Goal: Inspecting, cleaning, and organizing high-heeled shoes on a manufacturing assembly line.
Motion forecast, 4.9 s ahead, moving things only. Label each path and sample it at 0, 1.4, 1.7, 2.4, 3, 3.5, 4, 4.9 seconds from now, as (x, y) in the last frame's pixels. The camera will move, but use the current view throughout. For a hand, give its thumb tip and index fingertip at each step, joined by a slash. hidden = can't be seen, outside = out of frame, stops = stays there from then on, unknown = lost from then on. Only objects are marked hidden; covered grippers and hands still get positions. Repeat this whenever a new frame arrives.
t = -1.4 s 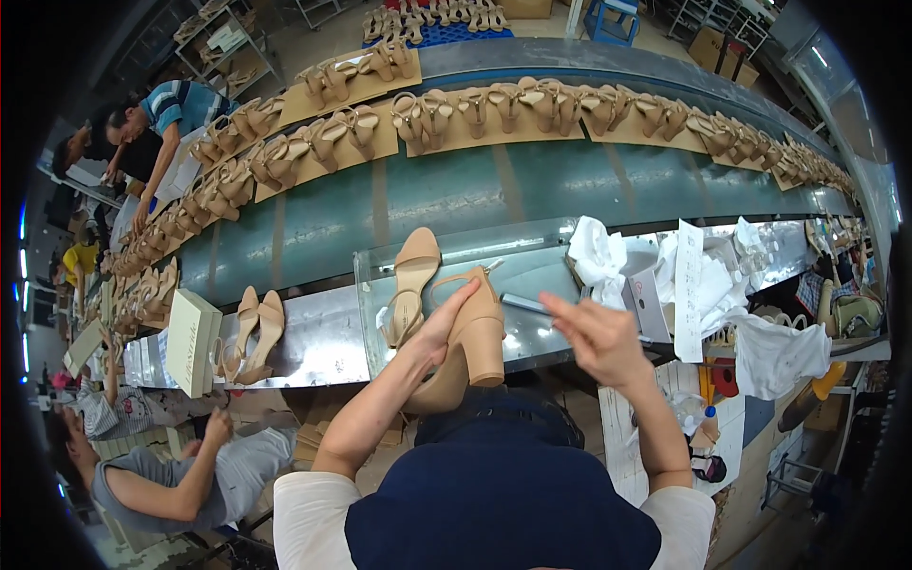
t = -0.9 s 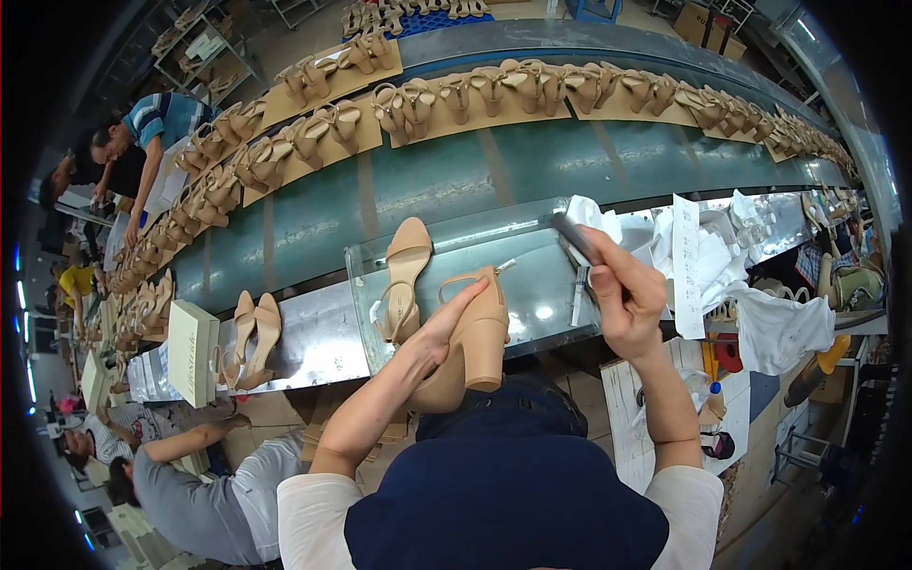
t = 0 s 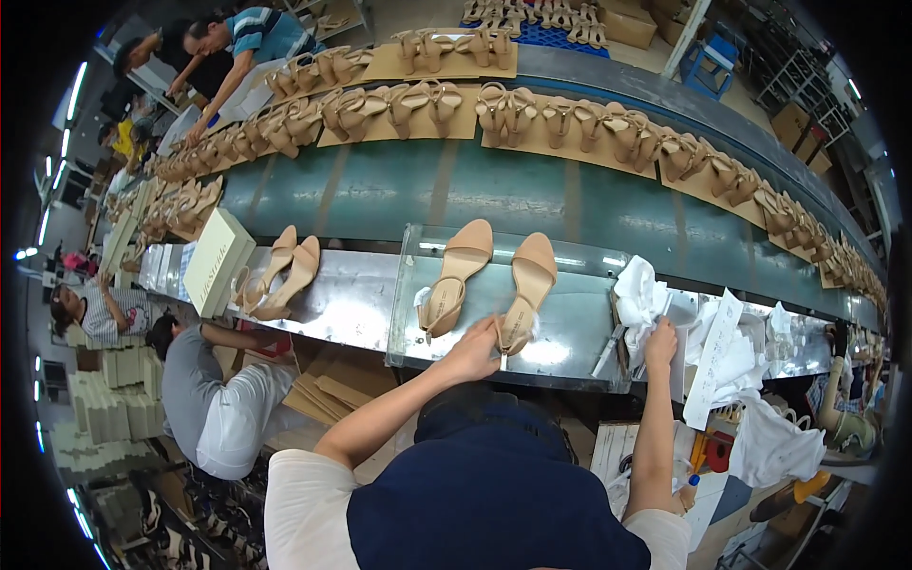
beige high-heeled sandal: (526, 292) (527, 294) (527, 294) (527, 294) (527, 294) (517, 289) (492, 261) (445, 196)
beige high-heeled sandal: (455, 278) (455, 278) (455, 278) (455, 278) (455, 278) (459, 277) (431, 250) (407, 202)
flat metal hand tool: (664, 311) (628, 360) (622, 340) (615, 335) hidden hidden hidden hidden
left hand: (501, 355)/(506, 324) outside outside outside/(652, 565) (365, 264)/(381, 277) (462, 311)/(463, 301) (461, 297)/(439, 255) (431, 238)/(423, 211)
right hand: (656, 333)/(661, 322) (632, 374)/(640, 363) (624, 366)/(633, 354) (613, 358)/(620, 345) (555, 333)/(556, 328) (524, 319)/(528, 305) (529, 283)/(532, 268) (465, 233)/(493, 209)

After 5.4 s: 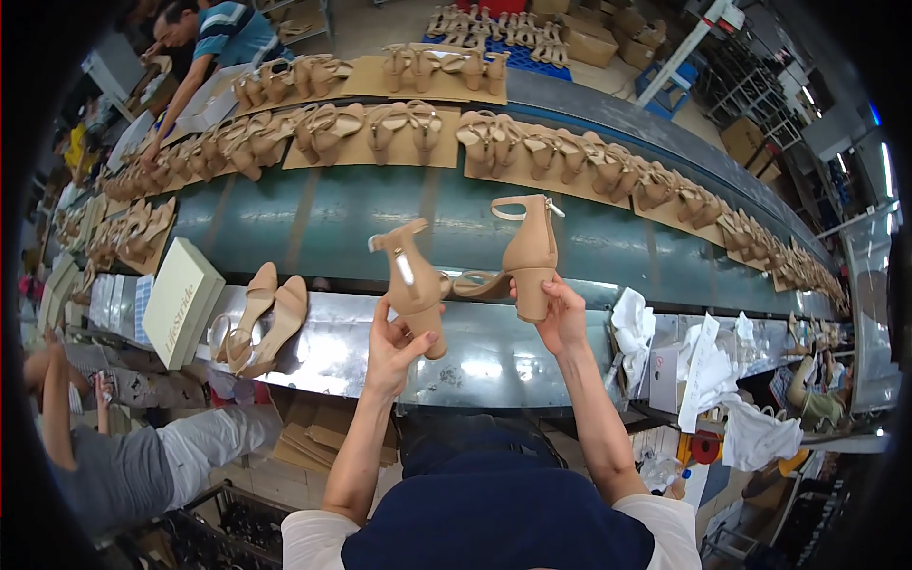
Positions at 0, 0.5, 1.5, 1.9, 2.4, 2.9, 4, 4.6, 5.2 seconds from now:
beige high-heeled sandal: (524, 261) (547, 275) (506, 332) (430, 328) (378, 328) (394, 328) (387, 317) (492, 333) (504, 344)
beige high-heeled sandal: (415, 289) (443, 302) (440, 319) (384, 319) (326, 355) (321, 333) (323, 326) (323, 326) (450, 345)
left hand: (436, 335)/(410, 290) (457, 363)/(434, 314) (434, 345)/(439, 345) (392, 357)/(393, 346) (347, 373)/(323, 348) (340, 311)/(300, 315) (398, 283)/(350, 272) (292, 331)/(287, 335) (449, 361)/(447, 358)
right hand: (545, 283)/(526, 264) (570, 299)/(550, 281) (543, 349)/(526, 335) (444, 361)/(444, 341) (405, 364)/(408, 326) (415, 361)/(417, 323) (415, 361)/(423, 318) (491, 380)/(495, 345) (501, 387)/(510, 347)

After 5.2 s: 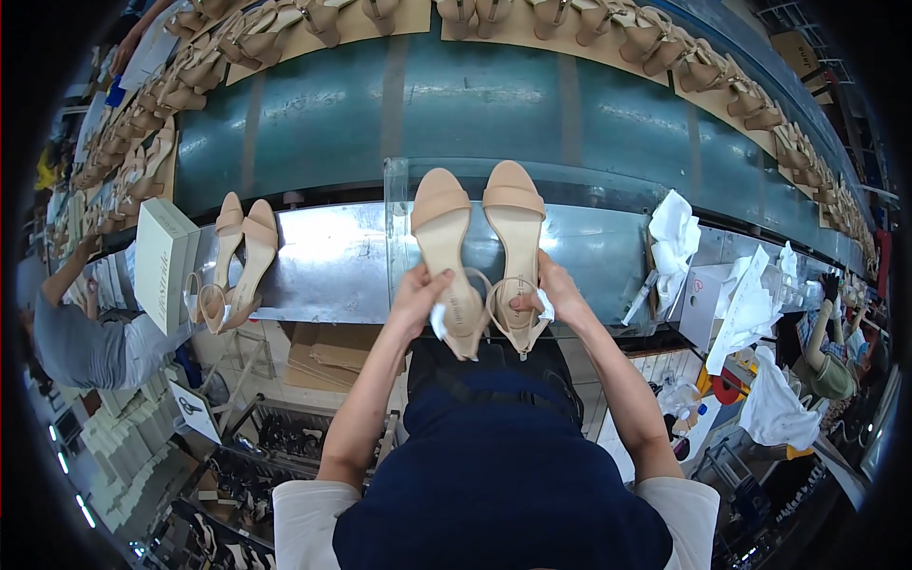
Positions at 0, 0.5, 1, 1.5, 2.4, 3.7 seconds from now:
beige high-heeled sandal: (517, 254) (522, 256) (522, 254) (523, 251) (523, 252) (344, 251)
beige high-heeled sandal: (447, 259) (454, 263) (456, 262) (458, 262) (457, 264) (297, 263)
left hand: (450, 275)/(449, 267) (481, 313)/(455, 269) (473, 268)/(441, 254) (467, 279)/(445, 246) (453, 279)/(443, 266) (229, 321)/(216, 306)
right hand: (513, 305)/(525, 252) (519, 306)/(525, 253) (510, 258)/(532, 246) (526, 259)/(545, 239) (544, 263)/(550, 256) (436, 269)/(429, 268)

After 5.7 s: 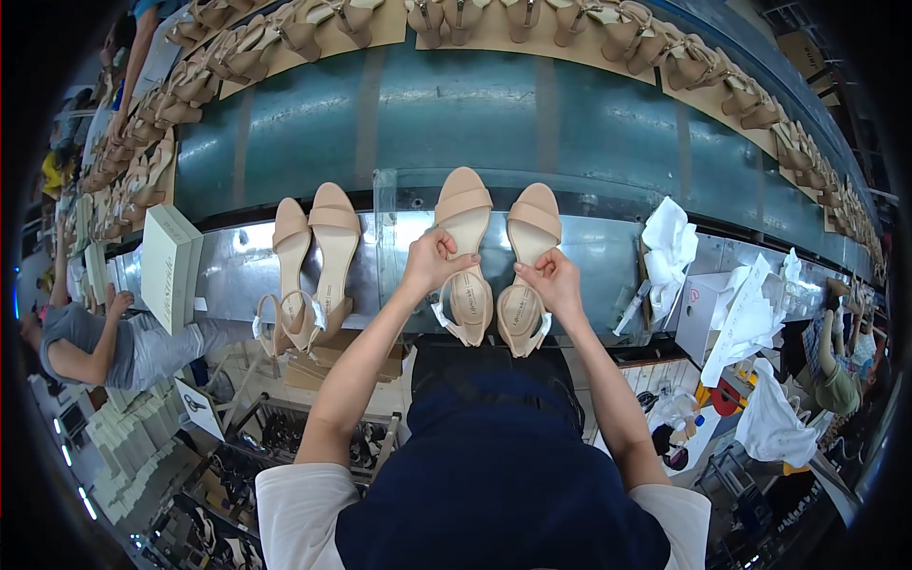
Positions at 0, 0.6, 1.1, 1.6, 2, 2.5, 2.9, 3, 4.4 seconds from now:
beige high-heeled sandal: (463, 254) (467, 248) (464, 250) (461, 250) (477, 247) (485, 270) (489, 271) (490, 272) (531, 303)
beige high-heeled sandal: (529, 266) (532, 263) (539, 266) (536, 264) (546, 254) (557, 271) (561, 273) (561, 275) (569, 268)
left hand: (478, 265)/(451, 256) (490, 253)/(491, 207) (485, 251)/(479, 215) (448, 270)/(445, 263) (472, 274)/(487, 250) (468, 273)/(511, 263) (473, 277)/(516, 267) (473, 279)/(516, 269) (527, 318)/(537, 297)
right hand: (519, 274)/(543, 275) (509, 258)/(520, 219) (513, 258)/(541, 229) (544, 281)/(552, 269) (563, 274)/(540, 259) (585, 269)/(532, 260) (582, 276)/(535, 264) (579, 280)/(534, 266) (666, 365)/(667, 353)

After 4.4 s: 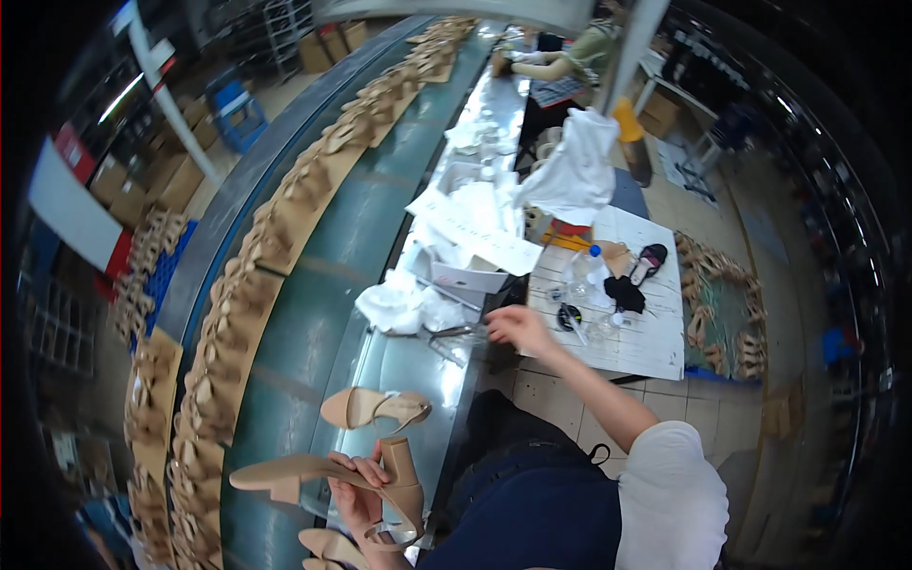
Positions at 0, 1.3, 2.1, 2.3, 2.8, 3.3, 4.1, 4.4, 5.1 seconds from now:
beige high-heeled sandal: (345, 476) (517, 338) (502, 369) (501, 352) (517, 347) (514, 354) (480, 388) (361, 448) (371, 456)
black sandal with pink insole: (647, 264) (651, 296) stops
left hand: (337, 488)/(348, 468) (515, 302)/(548, 320) (498, 340)/(533, 346) (503, 326)/(538, 332) (524, 322)/(555, 332) (521, 327)/(553, 337) (475, 366)/(513, 365) (354, 441)/(376, 426) (335, 437)/(340, 422)
right hand: (496, 323)/(488, 319) (652, 312)/(661, 307) (563, 204)/(566, 203) (557, 203)/(562, 198) (608, 205)/(593, 205) (629, 198)/(615, 196) (642, 201)/(629, 200) (637, 205)/(624, 205) (657, 209)/(648, 209)

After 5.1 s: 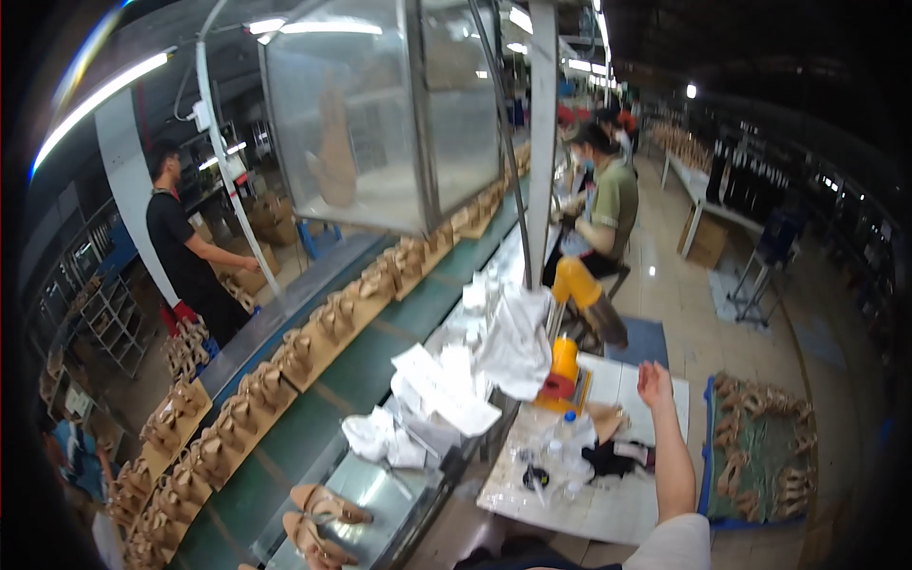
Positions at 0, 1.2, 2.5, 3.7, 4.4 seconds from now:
left hand: (298, 514)/(308, 506) (268, 453)/(273, 441) (300, 487)/(304, 475) (271, 512)/(272, 501) unknown
right hand: (654, 361)/(644, 362) outside/(479, 5) outside (730, 100)/(725, 134) (639, 356)/(622, 367)

